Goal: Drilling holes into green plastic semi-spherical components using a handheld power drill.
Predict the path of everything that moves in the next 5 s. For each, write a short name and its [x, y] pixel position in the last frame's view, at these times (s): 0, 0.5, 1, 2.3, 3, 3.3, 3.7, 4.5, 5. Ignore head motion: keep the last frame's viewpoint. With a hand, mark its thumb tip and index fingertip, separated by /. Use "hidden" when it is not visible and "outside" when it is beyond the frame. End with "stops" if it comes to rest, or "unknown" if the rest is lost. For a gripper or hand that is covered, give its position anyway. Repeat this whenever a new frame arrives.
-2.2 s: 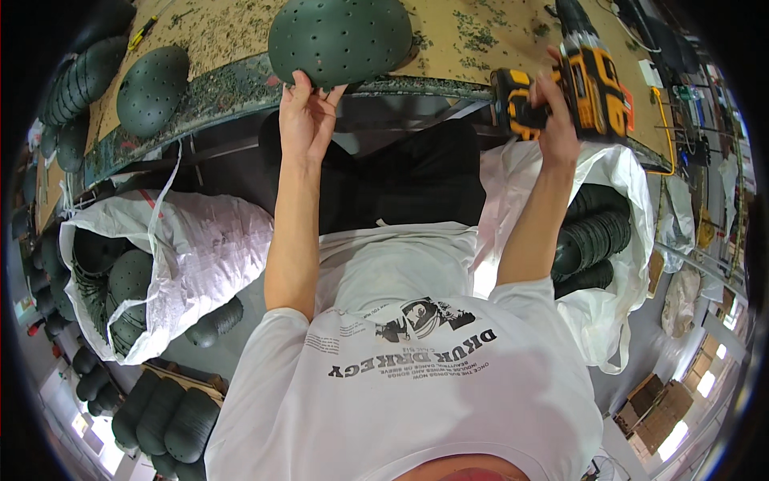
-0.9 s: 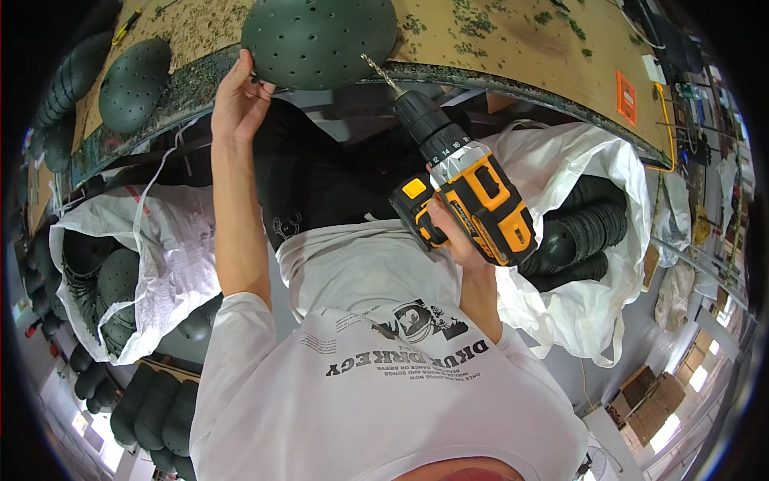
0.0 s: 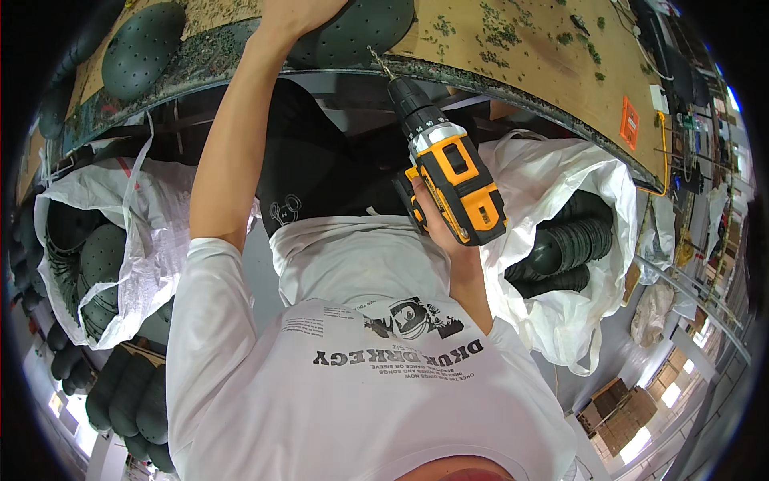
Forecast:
yellow and black cordless drill: [451, 178] [453, 175] [455, 177] [420, 142] [616, 124] [602, 99] [605, 100] [599, 100] [594, 97]
green perforated plastic dome: [346, 22] [348, 27] [350, 30] [353, 27] [346, 17] [346, 17] [346, 17] outside outside
left hand: outside outside outside outside [287, 56]/[298, 61] [325, 71]/[342, 75] [317, 76]/[330, 74] [293, 16]/[269, 2] [260, 22]/[274, 3]
right hand: [412, 186]/[422, 171] [414, 182]/[420, 168] [422, 186]/[425, 174] [392, 165]/[410, 137] [583, 97]/[594, 86] [572, 75]/[579, 65] [572, 77]/[580, 67] [569, 76]/[577, 67] [566, 75]/[573, 65]

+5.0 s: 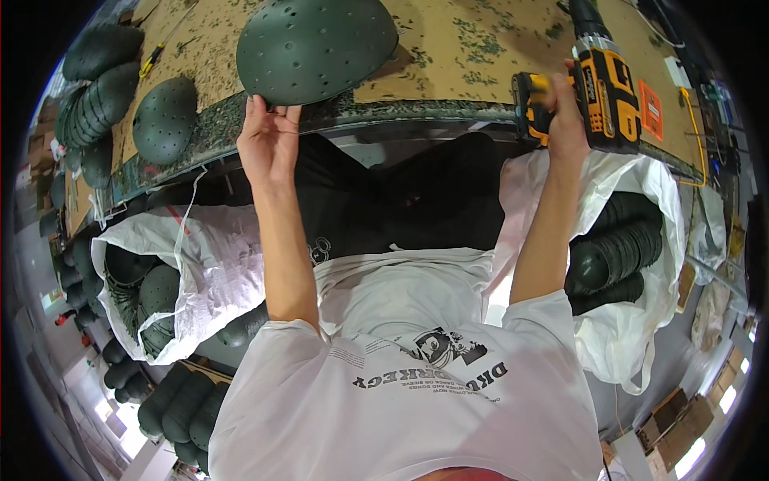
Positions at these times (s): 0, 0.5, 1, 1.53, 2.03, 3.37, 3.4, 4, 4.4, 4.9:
yellow and black cordless drill: [592, 94] [595, 97] [602, 104] [452, 217] [432, 207] [376, 186] [377, 186] [403, 211] [382, 177] [532, 206]
green perforated plastic dome: [316, 48] [320, 58] [320, 64] [323, 72] [328, 74] [335, 80] [335, 80] [335, 81] [335, 76] [329, 75]
left hand: [250, 101]/[257, 81] [247, 97]/[257, 85] [247, 75]/[234, 67] [319, 22]/[301, 11] [322, 20]/[306, 8] [326, 23]/[306, 13] [326, 22]/[307, 12] [324, 21]/[305, 12] [326, 20]/[306, 10] [301, 19]/[289, 14]
right hand: [556, 77]/[562, 63] [556, 77]/[563, 63] [563, 85]/[569, 69] [435, 224]/[431, 216] [418, 222]/[417, 212] [373, 202]/[390, 174] [374, 202]/[390, 174] [401, 212]/[408, 202] [376, 197]/[393, 169] [490, 197]/[497, 184]

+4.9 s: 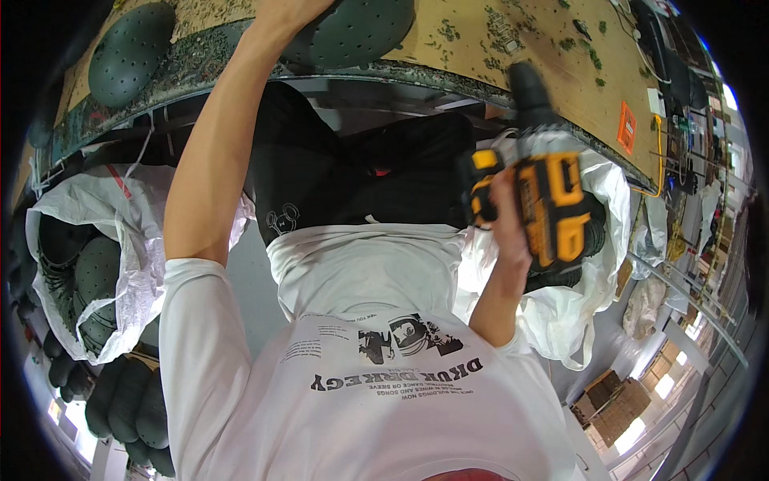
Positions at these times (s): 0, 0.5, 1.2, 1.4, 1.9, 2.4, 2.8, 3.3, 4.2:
yellow and black cordless drill: [541, 192] [607, 105] [604, 101] [604, 102] [600, 101] [601, 102] [604, 105] stops
green perforated plastic dome: [348, 22] [338, 15] [342, 6] outside outside [358, 5] [345, 17] [349, 31] [339, 81]
left hand: outside [301, 82]/[319, 72] [308, 64]/[326, 58] [324, 32]/[321, 24] [291, 17]/outside [267, 39]/[281, 21] [258, 41]/[270, 27] [239, 56]/[254, 36] [222, 135]/[241, 100]
right hand: [491, 177]/[499, 166] [574, 80]/[583, 69] [571, 78]/[578, 68] [567, 78]/[578, 66] [566, 78]/[575, 67] [564, 76]/[573, 66] [569, 88]/[579, 86] [467, 86]/[479, 61] [393, 173]/[462, 83]

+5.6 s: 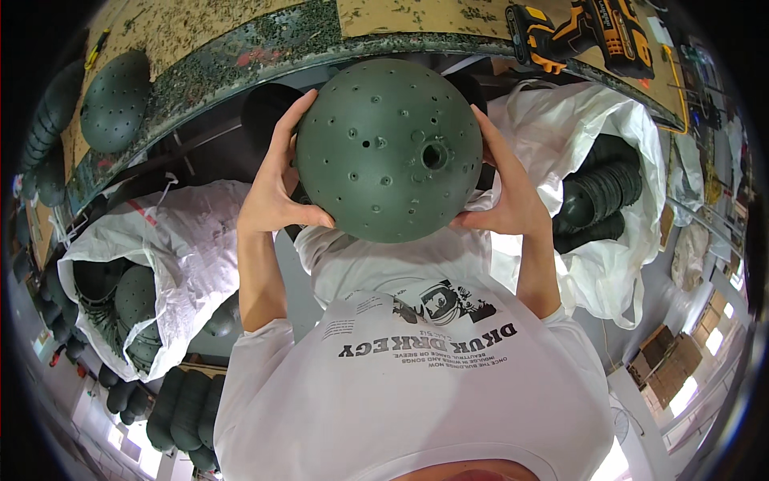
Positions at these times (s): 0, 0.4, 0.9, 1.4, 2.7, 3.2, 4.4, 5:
green perforated plastic dome: [388, 150] [370, 128] [337, 135] [338, 132] [385, 220] [376, 227] [373, 238] [337, 35]
left hand: [338, 226]/[307, 94] [302, 192]/[302, 110] [256, 198]/[295, 155] [258, 199]/[296, 161] [363, 255]/[397, 246] [386, 241]/[408, 234] [347, 212]/[356, 200] [238, 199]/[253, 212]
right hand: [455, 218]/[472, 108] [439, 207]/[467, 90] [409, 208]/[432, 85] [415, 204]/[433, 79] [448, 160]/[462, 182] [419, 175]/[433, 194] [411, 188]/[424, 203] outside/[488, 8]

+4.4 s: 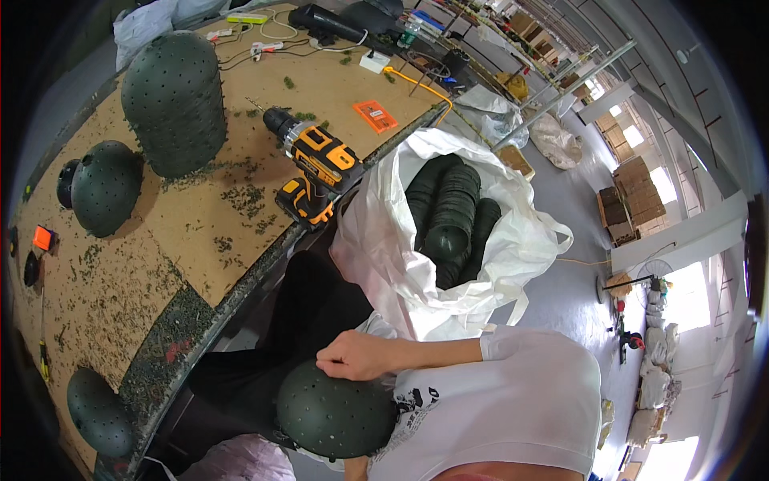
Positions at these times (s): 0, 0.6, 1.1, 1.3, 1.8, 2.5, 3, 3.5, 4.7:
yellow and black cordless drill: [316, 162] [316, 162] [316, 162] [316, 162] [316, 162] [316, 162] [316, 162] [314, 160] [298, 325]
green perforated plastic dome: [336, 406] [215, 336] [78, 174] [89, 166] [102, 187] [79, 252] hidden hidden hidden
green perforated plastic dome: [100, 412] [100, 412] [100, 412] [100, 412] [100, 412] [100, 412] [90, 404] [153, 297] [170, 288]
left hand: [310, 405]/[310, 394] [240, 448]/[257, 450] [293, 466]/[294, 465] [295, 460]/[298, 458] unknown
right hand: [322, 365]/[338, 364] [231, 263]/[255, 254] [54, 139]/[73, 117] [65, 138]/[83, 117] [79, 151]/[97, 129] [179, 336]/[190, 340] [351, 290]/[348, 287] [290, 192]/[294, 166] [295, 340]/[287, 329]

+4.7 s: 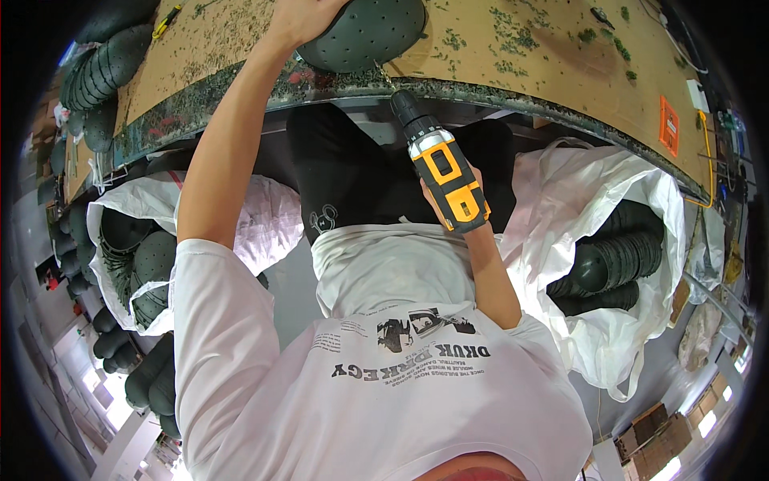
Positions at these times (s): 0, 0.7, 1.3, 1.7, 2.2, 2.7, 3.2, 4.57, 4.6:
yellow and black cordless drill: [442, 172] [437, 174] [423, 172] [420, 156] [500, 207] [528, 79] [516, 45] outside outside
left hand: outside outside outside outside [374, 42]/outside [381, 53]/outside stops
right hand: [422, 179]/[427, 163] [428, 167]/[427, 158] [427, 148]/[427, 151] [408, 171]/[422, 148] [465, 212]/[473, 194] [491, 125]/[492, 101] [495, 110]/[490, 86] [483, 25]/outside [491, 26]/outside

